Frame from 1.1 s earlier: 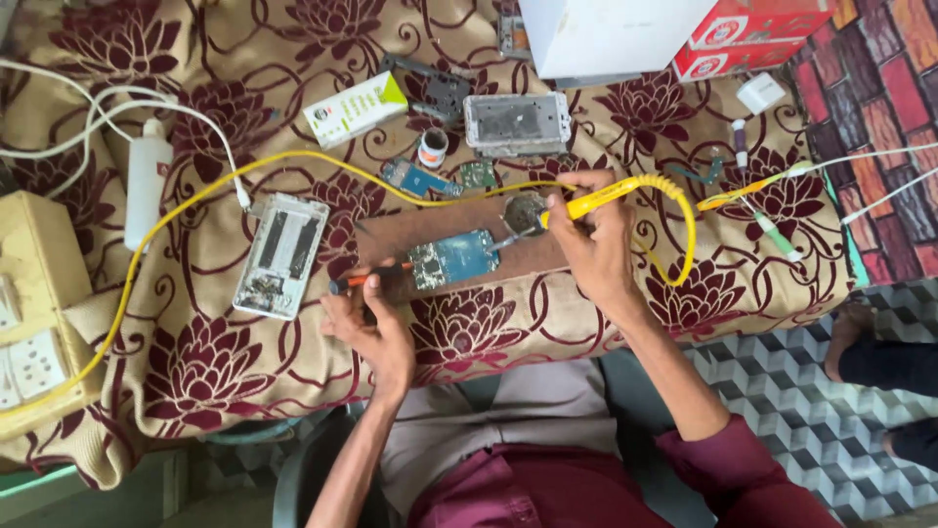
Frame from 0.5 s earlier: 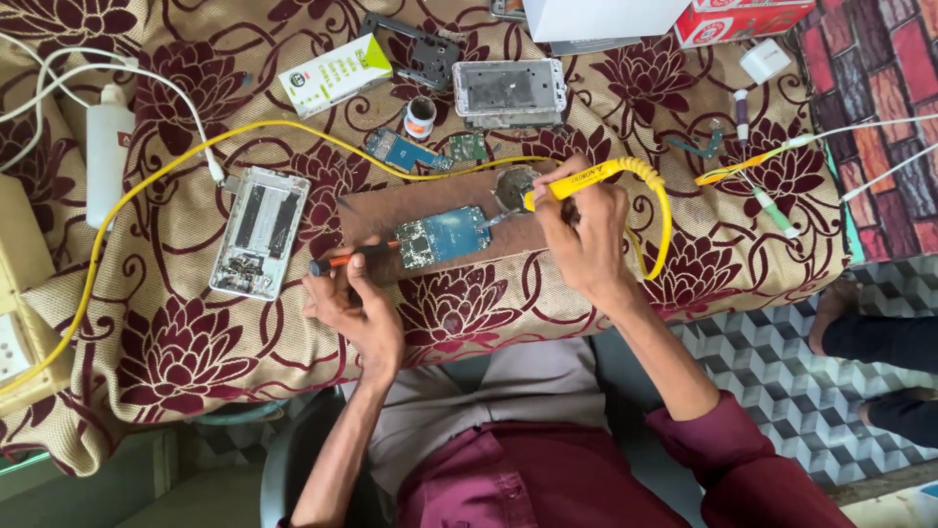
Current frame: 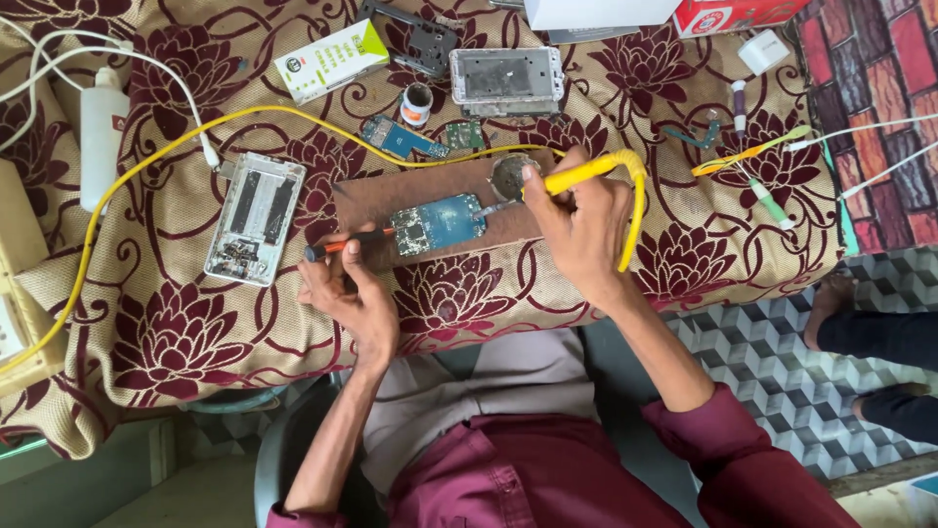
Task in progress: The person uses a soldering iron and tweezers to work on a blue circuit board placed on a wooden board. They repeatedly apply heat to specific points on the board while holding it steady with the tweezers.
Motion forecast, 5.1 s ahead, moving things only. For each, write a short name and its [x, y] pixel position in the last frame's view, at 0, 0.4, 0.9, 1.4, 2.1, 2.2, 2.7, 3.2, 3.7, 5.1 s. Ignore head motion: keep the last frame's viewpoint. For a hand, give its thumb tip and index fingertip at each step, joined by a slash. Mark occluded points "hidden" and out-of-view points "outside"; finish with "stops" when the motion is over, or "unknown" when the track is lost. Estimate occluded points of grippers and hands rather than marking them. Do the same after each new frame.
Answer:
yellow soldering iron: [555, 183] [573, 180] [603, 190] [607, 222] [562, 250] [566, 244] [682, 258] [785, 218] [794, 244] [526, 270]
right hand: [530, 176]/[551, 195] [554, 168]/[559, 185] [611, 175]/[601, 181] [617, 221]/[614, 216] [562, 258]/[574, 249] [570, 257]/[581, 247] [720, 284]/[719, 259] [818, 238]/[799, 226] [826, 284]/[817, 258] [535, 282]/[540, 254]

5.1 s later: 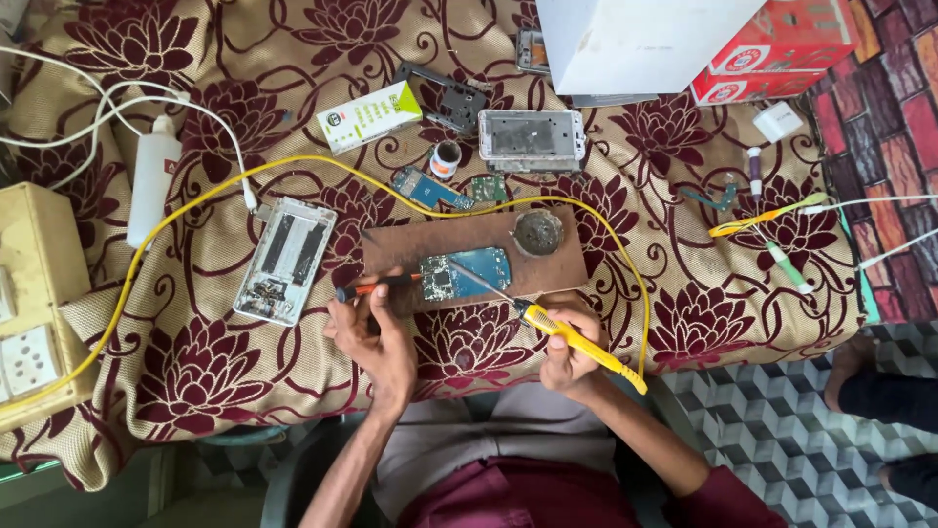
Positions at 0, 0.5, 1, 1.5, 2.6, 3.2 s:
yellow soldering iron: [548, 323] [545, 318] [551, 322] [548, 318] [556, 318] [538, 263]
right hand: [557, 335]/[561, 308] [549, 324]/[543, 302] [558, 323]/[550, 307] [549, 318]/[545, 303] [564, 317]/[554, 305] [533, 255]/[543, 265]

